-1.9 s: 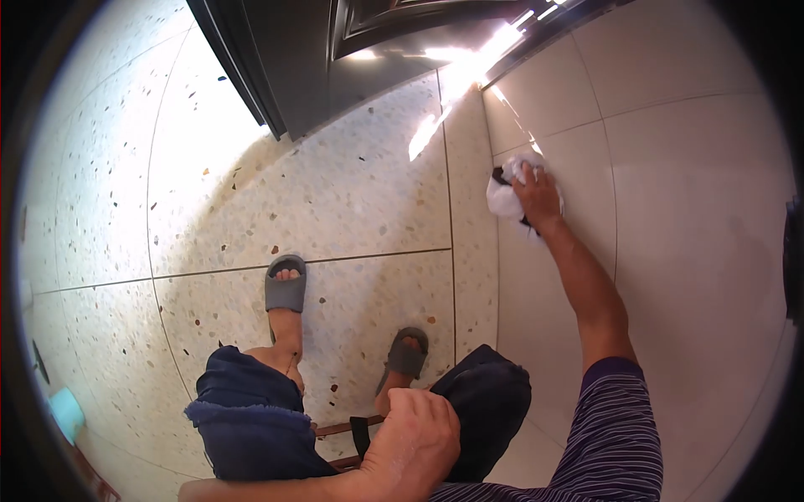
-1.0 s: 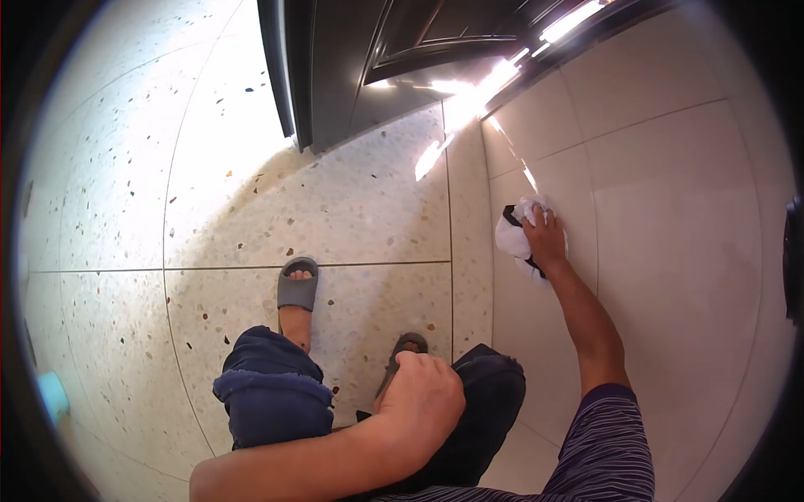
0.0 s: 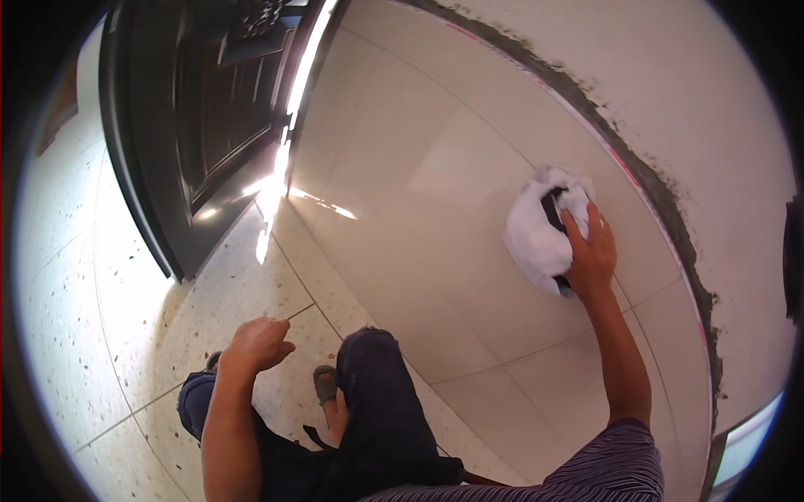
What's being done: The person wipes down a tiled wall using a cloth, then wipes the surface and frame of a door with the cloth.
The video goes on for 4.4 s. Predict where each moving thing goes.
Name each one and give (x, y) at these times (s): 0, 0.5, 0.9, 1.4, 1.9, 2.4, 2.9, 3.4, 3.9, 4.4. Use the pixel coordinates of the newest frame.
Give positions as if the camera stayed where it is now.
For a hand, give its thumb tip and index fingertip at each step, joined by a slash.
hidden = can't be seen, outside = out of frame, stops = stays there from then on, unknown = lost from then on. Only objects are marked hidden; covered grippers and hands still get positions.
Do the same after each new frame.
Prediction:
white cloth with black trim: (550, 230) (633, 333) (603, 233) (556, 283) (618, 344) (650, 423) (630, 405) (618, 418) (577, 419) (557, 404)
left hand: (289, 348)/(278, 339) (308, 362)/(303, 343) (303, 358)/(297, 339) (296, 345)/(287, 331) (297, 346)/(292, 330) (302, 357)/(299, 336) (290, 351)/(289, 333) stops
right hand: (570, 240)/(566, 214) (638, 343)/(656, 327) (602, 237)/(623, 210) (568, 292)/(570, 268) (628, 358)/(634, 344) (652, 426)/(666, 421) (621, 416)/(643, 415) (617, 420)/(619, 412) (572, 416)/(561, 414) (552, 402)/(539, 400)

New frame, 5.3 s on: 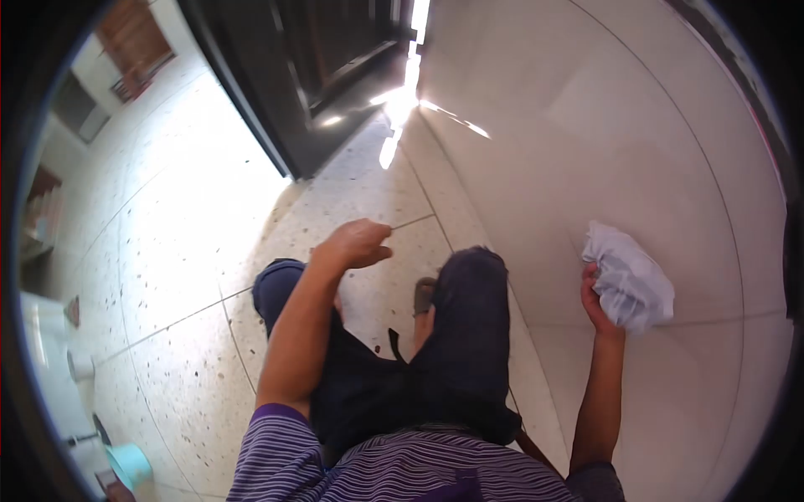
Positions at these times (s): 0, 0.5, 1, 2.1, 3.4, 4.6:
white cloth with black trim: (628, 279) (444, 211) (440, 207) (442, 209) (606, 272) (376, 218)
left hand: (385, 253)/(386, 235) (414, 211)/(428, 200) (406, 207)/(399, 188) (430, 246)/(418, 177) (433, 249)/(435, 223) (346, 237)/(354, 229)
right hand: (631, 267)/(609, 253) (465, 231)/(475, 205) (442, 239)/(447, 214) (462, 211)/(437, 203) (610, 284)/(623, 264) (397, 169)/(379, 171)

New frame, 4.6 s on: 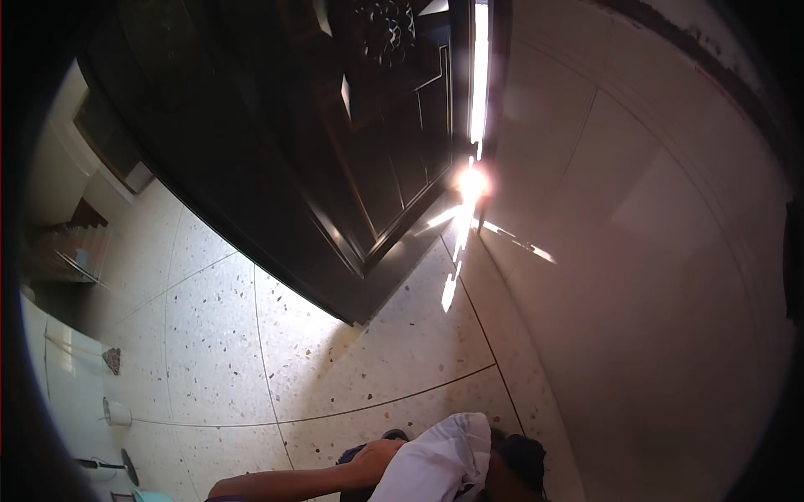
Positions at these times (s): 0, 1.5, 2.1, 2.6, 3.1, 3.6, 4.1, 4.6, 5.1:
white cloth with black trim: (440, 462) (490, 321) hidden hidden hidden hidden hidden outside hidden
right hand: (463, 436)/(444, 419) (769, 169)/(578, 178) unknown

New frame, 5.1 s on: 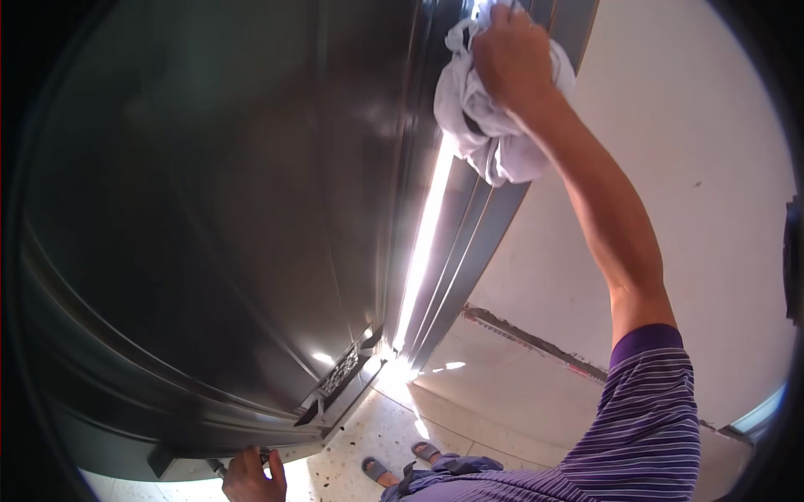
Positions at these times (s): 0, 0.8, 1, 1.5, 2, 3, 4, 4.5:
white cloth with black trim: (492, 103) (418, 197) (395, 278) (363, 316) (383, 344) (327, 415) (304, 397) (205, 318)
right hand: (480, 49)/(490, 42) (403, 120)/(431, 91) (384, 264)/(404, 240) (335, 327)/(342, 303) (378, 334)/(381, 324) (346, 399)/(344, 392) (316, 365)/(302, 351) (154, 377)/(105, 356)

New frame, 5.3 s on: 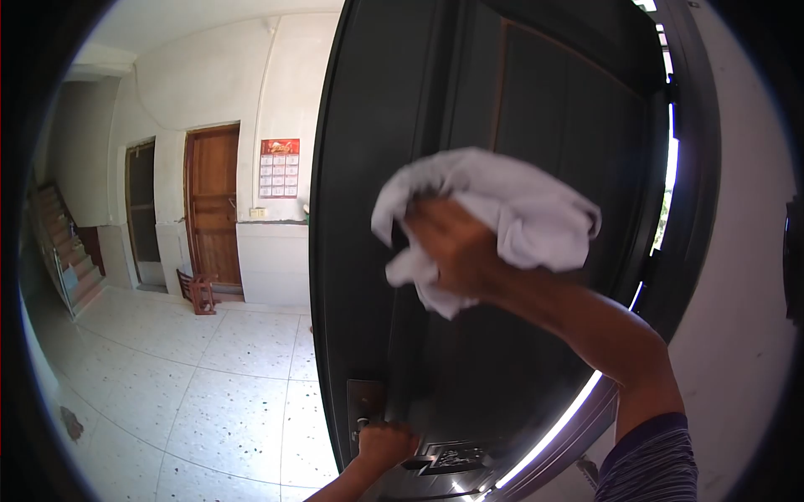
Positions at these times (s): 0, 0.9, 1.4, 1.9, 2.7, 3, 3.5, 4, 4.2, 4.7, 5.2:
white cloth with black trim: (484, 223) (640, 124) (670, 155) (672, 202) (662, 289) (599, 396) (585, 431) (626, 364) (584, 444) outside (491, 493)
right hand: (424, 251)/(413, 213) (615, 75)/(625, 72) (675, 117)/(677, 105) unknown

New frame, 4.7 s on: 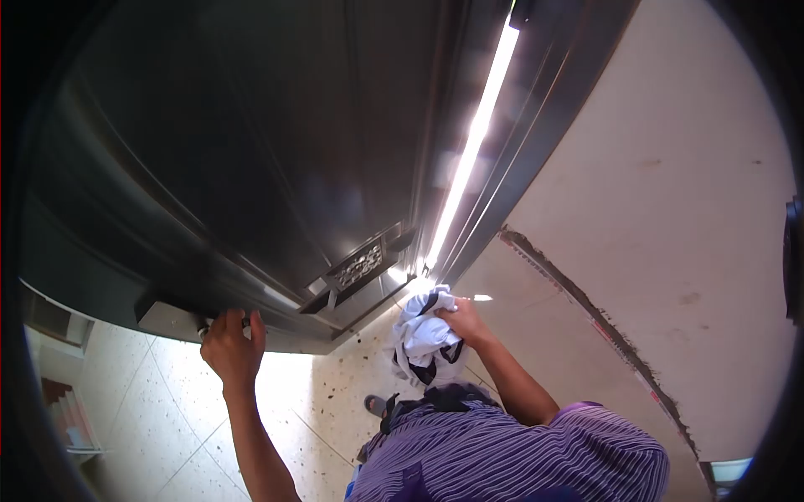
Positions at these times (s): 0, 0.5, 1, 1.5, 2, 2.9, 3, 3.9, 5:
white cloth with black trim: (425, 334) (396, 327) (293, 411) (87, 400) (140, 340) (175, 325) (173, 324) (256, 355) (382, 381)
left hand: (252, 311)/(240, 317) (351, 362)/(311, 329) (285, 424)/(265, 403) (109, 419)/(88, 417) (170, 347)/(149, 309) (196, 323)/(167, 301) (182, 334)/(155, 315) (245, 363)/(247, 355) (379, 385)/(363, 355)
right hand: (435, 310)/(432, 304) (409, 312)/(394, 297) (345, 381)/(311, 367) (227, 358)/(211, 340) (230, 354)/(214, 337) (206, 374)/(203, 348) (218, 360)/(215, 342) (232, 348)/(217, 332) (376, 373)/(367, 363)

